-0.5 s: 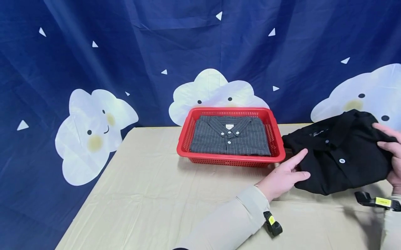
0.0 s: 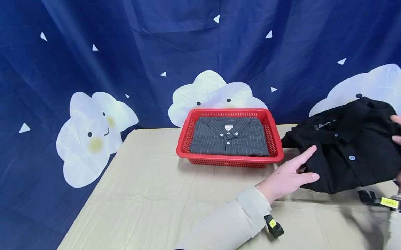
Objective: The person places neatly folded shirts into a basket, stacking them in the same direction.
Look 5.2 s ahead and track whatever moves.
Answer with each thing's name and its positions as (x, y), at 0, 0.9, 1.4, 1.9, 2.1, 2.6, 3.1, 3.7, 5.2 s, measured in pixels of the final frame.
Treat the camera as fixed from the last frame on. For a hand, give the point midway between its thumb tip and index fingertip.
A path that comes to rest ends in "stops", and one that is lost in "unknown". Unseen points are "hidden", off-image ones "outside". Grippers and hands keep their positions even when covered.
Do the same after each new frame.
folded black polo shirt: (347, 148) (323, 137) (293, 131) (268, 123) (258, 122) (241, 122) (234, 126) (232, 130) (230, 134)
left hand: (317, 161) (287, 131) (248, 119) (221, 112) (212, 111) (196, 114) (194, 118) (195, 121) (199, 125)

